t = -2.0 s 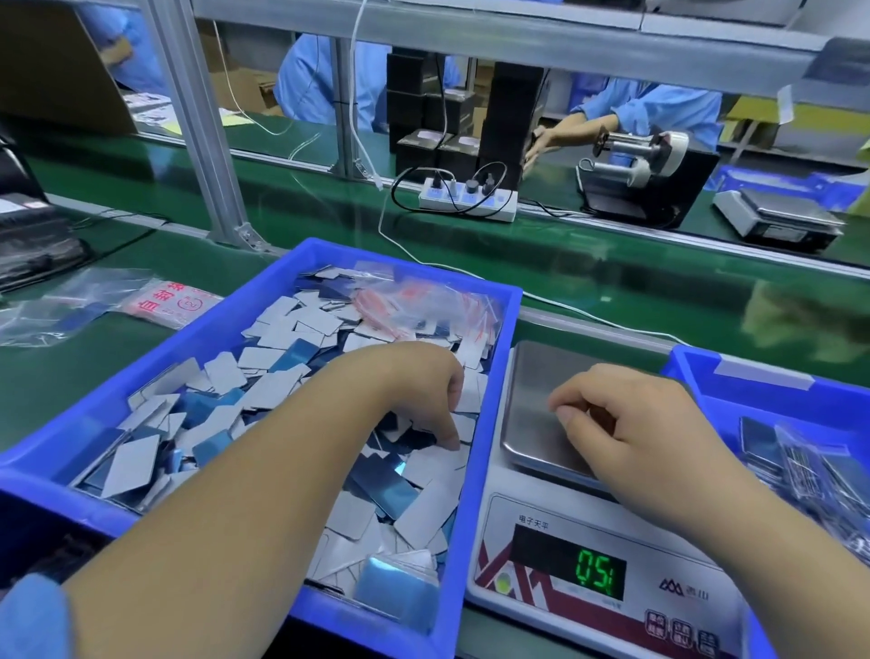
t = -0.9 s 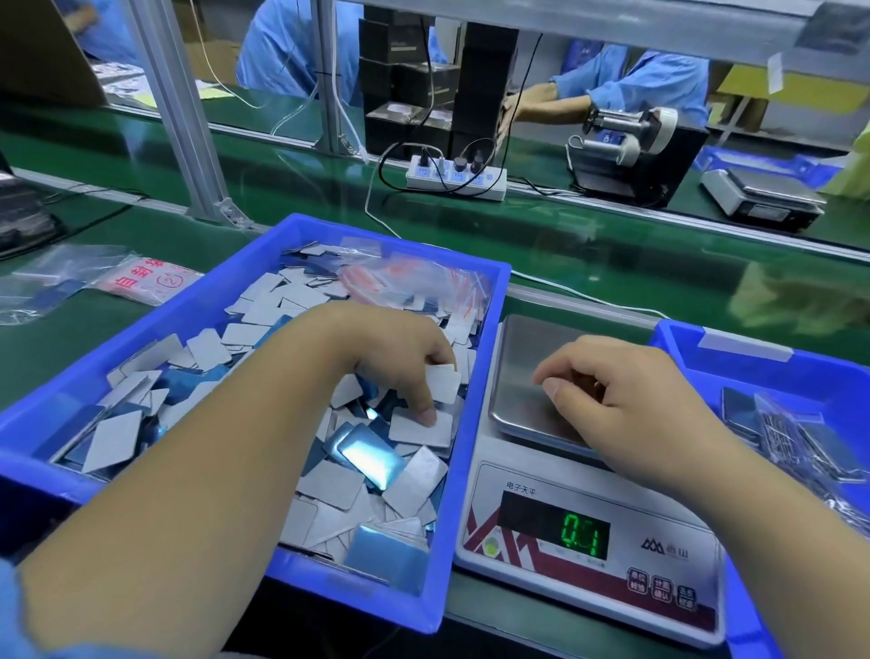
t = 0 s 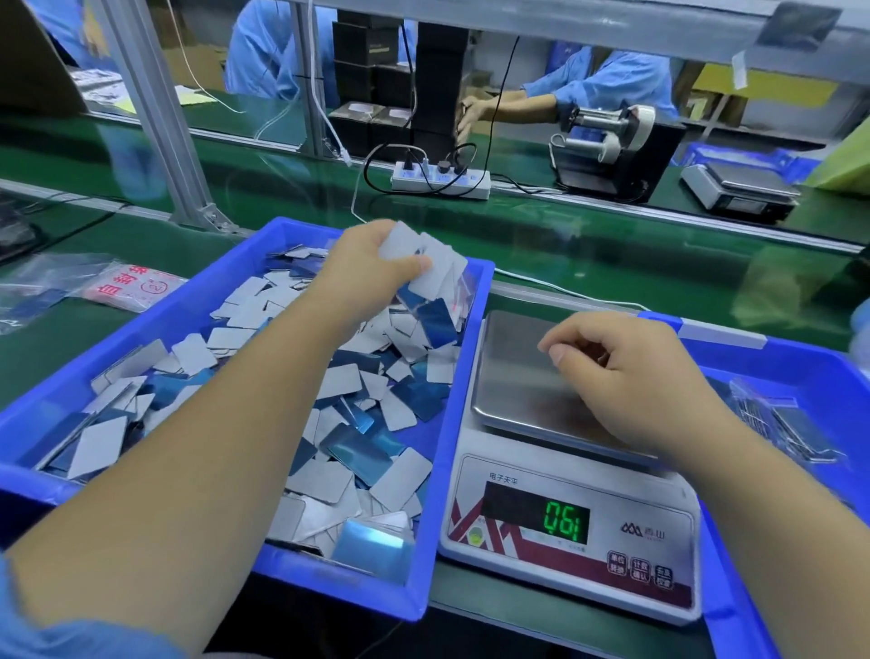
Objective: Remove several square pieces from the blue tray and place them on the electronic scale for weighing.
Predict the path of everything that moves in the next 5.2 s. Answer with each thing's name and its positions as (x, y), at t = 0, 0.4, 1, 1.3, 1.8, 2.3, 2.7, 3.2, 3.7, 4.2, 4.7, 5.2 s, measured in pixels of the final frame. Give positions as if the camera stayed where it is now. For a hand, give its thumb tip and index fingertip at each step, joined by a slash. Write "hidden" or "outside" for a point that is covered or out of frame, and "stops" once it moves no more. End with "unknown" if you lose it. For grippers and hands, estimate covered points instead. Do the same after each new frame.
bunch of white and blue pieces: (430, 268) (546, 280) (583, 384) (576, 386) stops
small bunch of white and blue pieces: hidden hidden hidden hidden hidden hidden hidden (427, 392) (539, 332) (556, 367) stops
left hand: (424, 259)/(422, 253) (531, 257)/(534, 250) (600, 347)/(563, 337) (538, 276)/(530, 307) (509, 299)/(530, 306) (514, 310)/(536, 313) (440, 398)/(421, 370) (425, 411)/(414, 374) (561, 359)/(553, 316) (582, 342)/(578, 313) (501, 316)/(520, 315) (460, 310)/(484, 311)
right hand: (556, 348)/(538, 356) (631, 316)/(607, 324) (650, 309)/(629, 318) (643, 316)/(619, 324) (625, 325)/(601, 337) (612, 329)/(592, 343) (604, 332)/(587, 347) (597, 337)/(582, 352) (609, 334)/(587, 345) (613, 329)/(591, 340) (611, 329)/(589, 342) (604, 333)/(586, 348)

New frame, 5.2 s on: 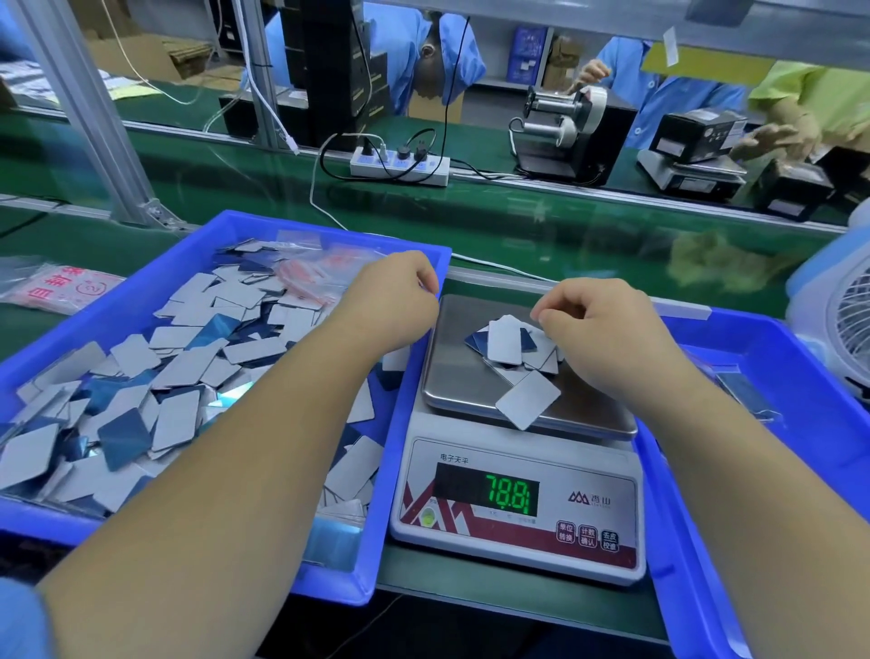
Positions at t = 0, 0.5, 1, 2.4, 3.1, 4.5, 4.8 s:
bunch of white and blue pieces: (523, 363) (521, 358) (514, 357) (534, 342) (537, 334) (543, 322) (541, 322)
left hand: (411, 295)/(435, 294) (508, 335)/(504, 320) (517, 338)/(535, 340) (530, 388)/(508, 326) (529, 370)/(512, 313) (520, 302)/(541, 276) (511, 301)/(550, 274)
right hand: (550, 309)/(533, 324) (528, 345)/(532, 344) (507, 410)/(511, 392) (517, 385)/(543, 352) (519, 371)/(541, 340) (524, 340)/(540, 326) (529, 329)/(545, 316)

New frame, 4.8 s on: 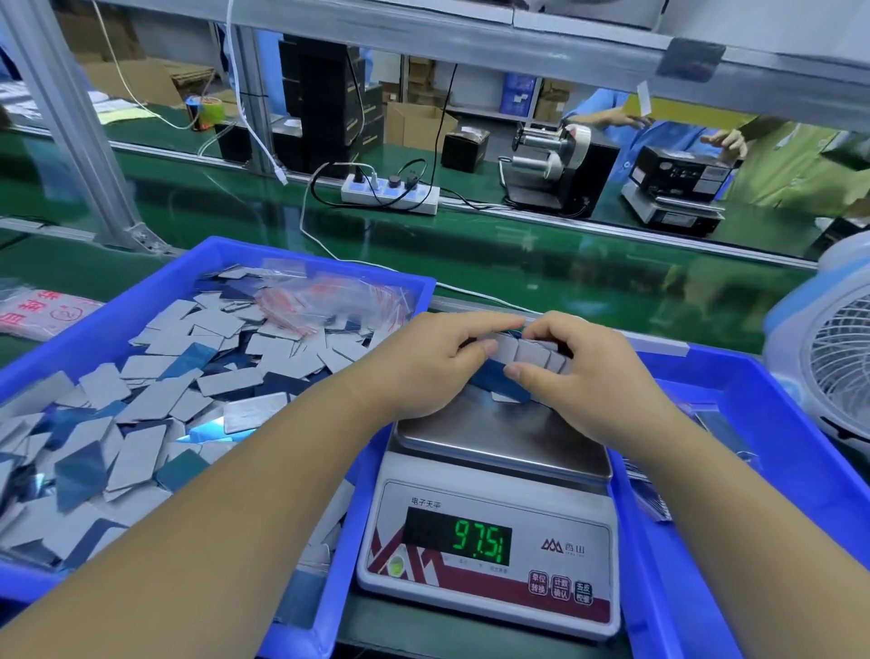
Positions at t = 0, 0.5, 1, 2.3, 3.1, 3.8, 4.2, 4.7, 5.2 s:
bunch of white and blue pieces: (517, 363) (510, 363) (505, 361) (550, 365) (535, 367) (522, 370) (521, 378) (517, 383) (506, 386)
left hand: (488, 340)/(526, 314) (465, 333)/(487, 332) (453, 346)/(456, 364) (430, 302)/(436, 305) (464, 362)/(495, 372) (480, 361)/(493, 347) (472, 368)/(489, 351) (462, 370)/(484, 351) (435, 319)/(448, 303)
right hand: (506, 368)/(521, 356) (500, 376)/(506, 360) (501, 374)/(502, 358) (542, 358)/(556, 362) (527, 355)/(539, 358) (512, 358)/(516, 359) (508, 370)/(513, 368) (498, 401)/(510, 375) (508, 393)/(509, 385)

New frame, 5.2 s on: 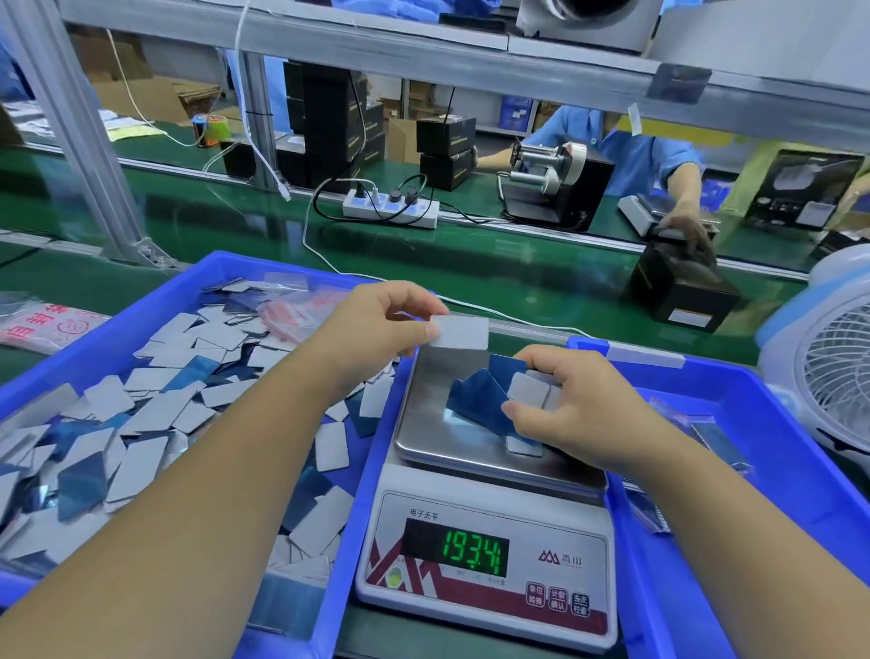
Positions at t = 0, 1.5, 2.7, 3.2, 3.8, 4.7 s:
bunch of white and blue pieces: (503, 398) (507, 378) (503, 376) (480, 363) (496, 376) (490, 370)
left hand: (433, 332)/(446, 317) (495, 391)/(520, 340) (485, 382)/(501, 329) (472, 371)/(477, 351) (487, 384)/(486, 339) (486, 376)/(504, 348)
right hand: (505, 405)/(505, 397) (503, 394)/(493, 352) (525, 371)/(515, 360) (601, 323)/(603, 314) (538, 341)/(540, 336) (520, 364)/(518, 346)

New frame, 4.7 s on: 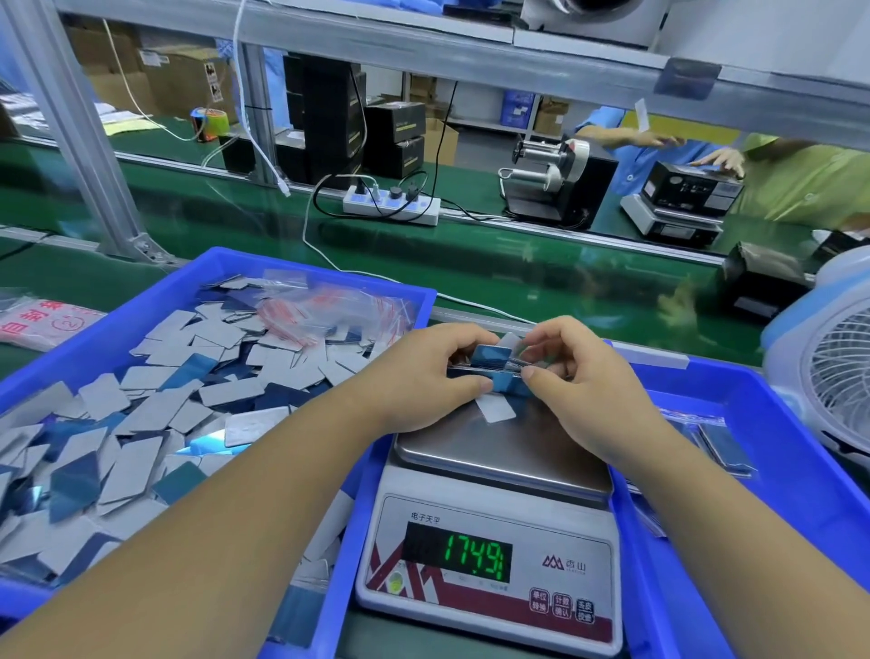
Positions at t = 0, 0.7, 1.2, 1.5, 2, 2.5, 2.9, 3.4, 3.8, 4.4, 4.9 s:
bunch of white and blue pieces: (493, 371) (493, 365) (493, 369) (499, 373) (507, 376) (506, 376) (508, 374) (506, 375) (502, 378) (517, 383) (522, 385)
left hand: (489, 377)/(507, 348) (495, 375)/(510, 340) (495, 376)/(507, 354) (500, 382)/(502, 384) (503, 380)/(508, 389) (495, 380)/(511, 358) (496, 376)/(513, 350) (497, 373)/(506, 362) (494, 375)/(511, 339) (493, 378)/(532, 311) (467, 393)/(482, 376)
right hand: (524, 364)/(522, 347) (514, 359)/(494, 335) (524, 364)/(509, 333) (518, 358)/(512, 355) (539, 350)/(536, 346) (581, 320)/(586, 283) (531, 346)/(536, 382) (529, 348)/(515, 354) (507, 357)/(493, 344) (500, 393)/(497, 370) (512, 389)/(517, 386)

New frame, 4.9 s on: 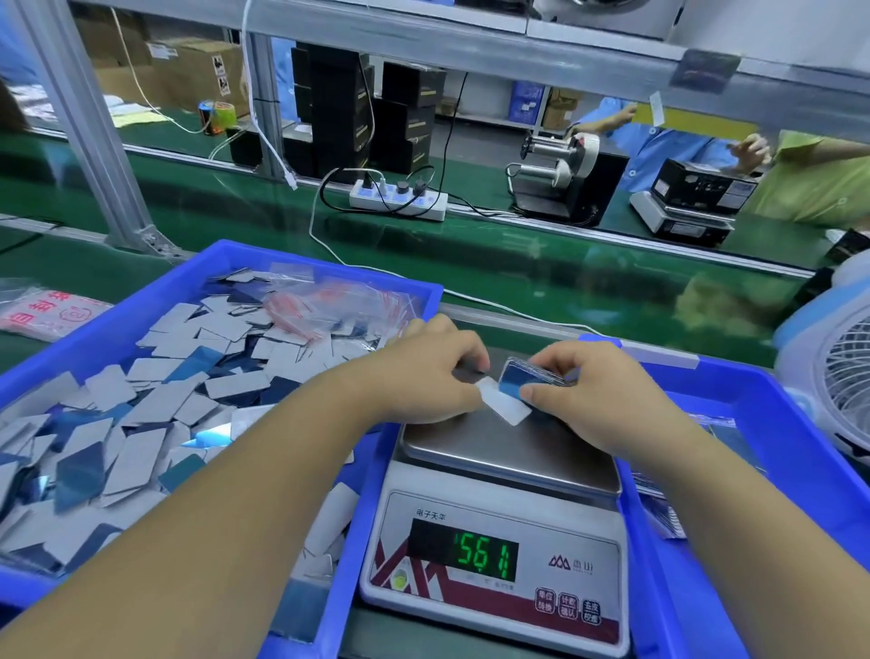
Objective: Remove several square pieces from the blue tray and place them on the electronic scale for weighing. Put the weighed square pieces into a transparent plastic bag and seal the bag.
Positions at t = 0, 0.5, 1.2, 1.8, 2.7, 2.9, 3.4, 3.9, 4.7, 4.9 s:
bunch of white and blue pieces: (530, 382) (533, 410) (534, 385) (534, 375) (484, 388) (486, 388) (529, 339) (515, 354) (522, 335) (519, 334)
small transparent plastic bag: hidden hidden hidden hidden (372, 317) (376, 316) (483, 330) (488, 368) (460, 286) (462, 289)
left hand: (473, 390)/(489, 373) (496, 398)/(508, 378) (483, 377)/(512, 354) (531, 399)/(563, 320) (374, 349)/(375, 350) (372, 338)/(384, 351) (457, 332)/(466, 334) (474, 357)/(482, 364) (500, 345)/(509, 339) (495, 353)/(510, 343)
right hand: (520, 386)/(525, 383) (524, 416)/(521, 388) (523, 400)/(530, 380) (517, 394)/(500, 360) (481, 399)/(470, 374) (485, 400)/(474, 375) (520, 359)/(510, 338) (511, 362)/(505, 348) (512, 352)/(512, 323) (515, 349)/(513, 322)

